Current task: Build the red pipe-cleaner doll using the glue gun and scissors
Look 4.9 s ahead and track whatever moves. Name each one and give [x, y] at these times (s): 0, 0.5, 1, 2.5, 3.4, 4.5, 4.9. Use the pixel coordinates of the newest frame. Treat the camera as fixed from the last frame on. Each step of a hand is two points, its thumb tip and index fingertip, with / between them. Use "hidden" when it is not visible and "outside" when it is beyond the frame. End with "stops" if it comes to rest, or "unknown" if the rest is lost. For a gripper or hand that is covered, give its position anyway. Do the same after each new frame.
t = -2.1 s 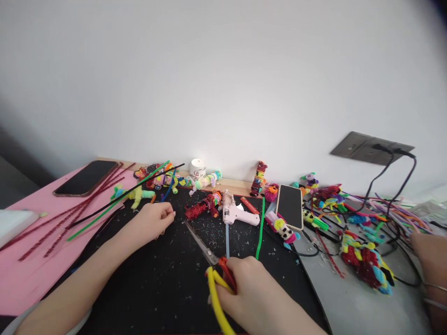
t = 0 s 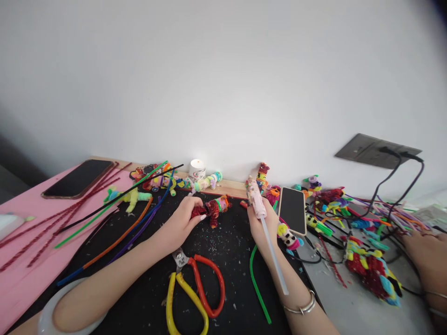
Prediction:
pale pink glue gun: [257, 202] [256, 202] [256, 202] [257, 202] [244, 211] stops
red pipe-cleaner doll: [211, 208] [213, 211] [210, 210] [207, 205] [207, 196] stops
left hand: [202, 213]/[203, 209] [200, 213]/[204, 216] [196, 208]/[200, 210] [195, 208]/[198, 197] [198, 206]/[199, 189] [196, 206]/[197, 187] [196, 206]/[196, 186]
right hand: [251, 207]/[251, 199] [250, 206]/[249, 200] [251, 207]/[250, 200] [250, 206]/[248, 197] [236, 218]/[234, 214] stops

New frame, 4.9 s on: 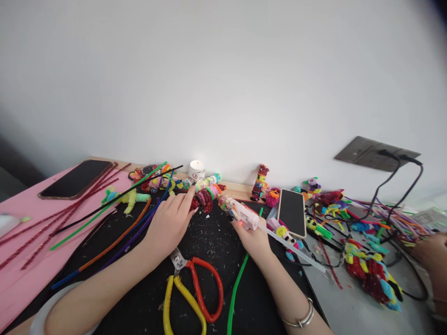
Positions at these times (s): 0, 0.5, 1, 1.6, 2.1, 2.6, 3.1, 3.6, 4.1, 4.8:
red pipe-cleaner doll: [205, 197] [205, 197] [204, 198] [179, 181] [169, 176] [171, 178] [173, 178] [201, 201] [207, 215] [208, 216]
short black pipe-cleaner piece: hidden hidden hidden hidden hidden [190, 201] [191, 204] [231, 189] [226, 202] [227, 203]
left hand: [195, 208]/[195, 187] [194, 207]/[195, 188] [194, 207]/[195, 188] [180, 189]/[175, 172] [172, 185]/[167, 170] [172, 185]/[169, 170] [174, 185]/[171, 171] [195, 207]/[192, 194] [200, 221]/[199, 210] [200, 222]/[200, 211]
right hand: [234, 219]/[231, 216] [232, 220]/[229, 218] [234, 218]/[232, 212] [244, 217]/[245, 200] [204, 214]/[197, 212] [192, 200]/[192, 205] [193, 205]/[192, 210] [232, 185]/[228, 189] [233, 195]/[231, 205] [236, 195]/[231, 205]

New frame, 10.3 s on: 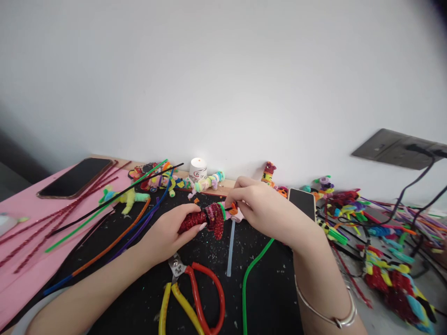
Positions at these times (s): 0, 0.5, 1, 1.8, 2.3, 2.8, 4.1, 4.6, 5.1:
red pipe-cleaner doll: [207, 216] [208, 216] [208, 216] [206, 213] [205, 208] [200, 193] [198, 193] [194, 193] [198, 200]
short black pipe-cleaner piece: [228, 208] [228, 208] [228, 208] [227, 205] [242, 183] [244, 172] [242, 207] stops
right hand: [244, 202]/[233, 211] [244, 201]/[233, 212] [245, 204]/[234, 215] [244, 199]/[230, 208] [248, 185]/[232, 186] [249, 173]/[247, 183] [243, 210]/[235, 208] [240, 213]/[232, 211] [240, 213]/[232, 210]

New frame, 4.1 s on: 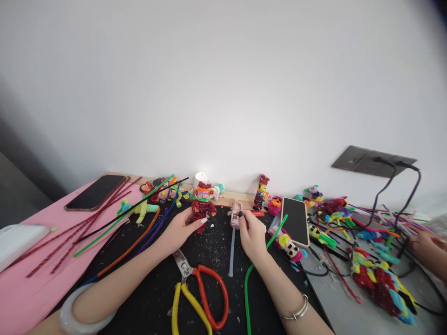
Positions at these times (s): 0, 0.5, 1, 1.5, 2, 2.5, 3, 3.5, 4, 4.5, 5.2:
red pipe-cleaner doll: [203, 202] [199, 202] [203, 208] [203, 217] stops
long black pipe cleaner: [136, 205] [136, 205] [136, 205] [136, 205] [136, 205] [136, 205] [146, 196] [144, 195] [140, 188] [142, 187] [150, 193]
green pipe cleaner: [127, 213] [127, 213] [127, 213] [127, 213] [127, 213] [127, 213] [127, 213] [150, 194] [142, 189] [145, 198] [154, 191]
left hand: [207, 218]/[209, 208] [205, 213]/[208, 210] [203, 218]/[204, 209] [204, 224]/[205, 212] [173, 201]/[177, 199] [159, 212]/[157, 216] [147, 204]/[147, 202] [144, 193]/[142, 194] [140, 190]/[141, 189] [145, 187]/[152, 182] [157, 195]/[160, 184]
right hand: [242, 216]/[234, 215] [239, 218]/[232, 217] [239, 218]/[232, 217] [239, 218]/[233, 222] [240, 218]/[234, 222] [238, 218]/[232, 220] [238, 218]/[233, 221] [238, 217]/[235, 225] [239, 217]/[235, 224] [239, 217]/[237, 226] [239, 217]/[238, 227]

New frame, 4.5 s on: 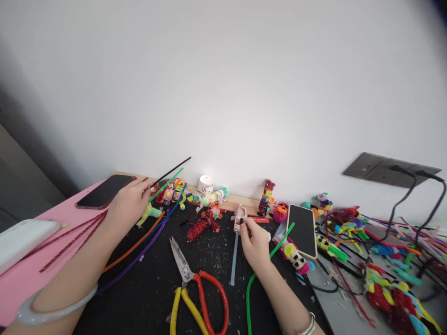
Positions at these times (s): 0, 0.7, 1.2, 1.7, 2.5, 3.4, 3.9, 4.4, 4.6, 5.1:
long black pipe cleaner: [147, 190] [154, 196] [159, 205] stops
green pipe cleaner: [149, 200] [158, 194] [136, 219] stops
sparkly red pipe cleaner: [100, 217] [100, 217] [100, 217] [100, 217] [100, 217] [136, 190] [112, 206] stops
left hand: [151, 188]/[157, 184] [161, 196]/[165, 185] [171, 185]/[172, 183] unknown
right hand: [242, 223]/[240, 232] [243, 223]/[241, 233] [243, 223]/[241, 233] [244, 222]/[242, 233] [243, 222]/[242, 231] [243, 223]/[240, 231] [243, 223]/[238, 231] [276, 209]/[272, 209] [276, 208]/[275, 208] [281, 210]/[276, 207]

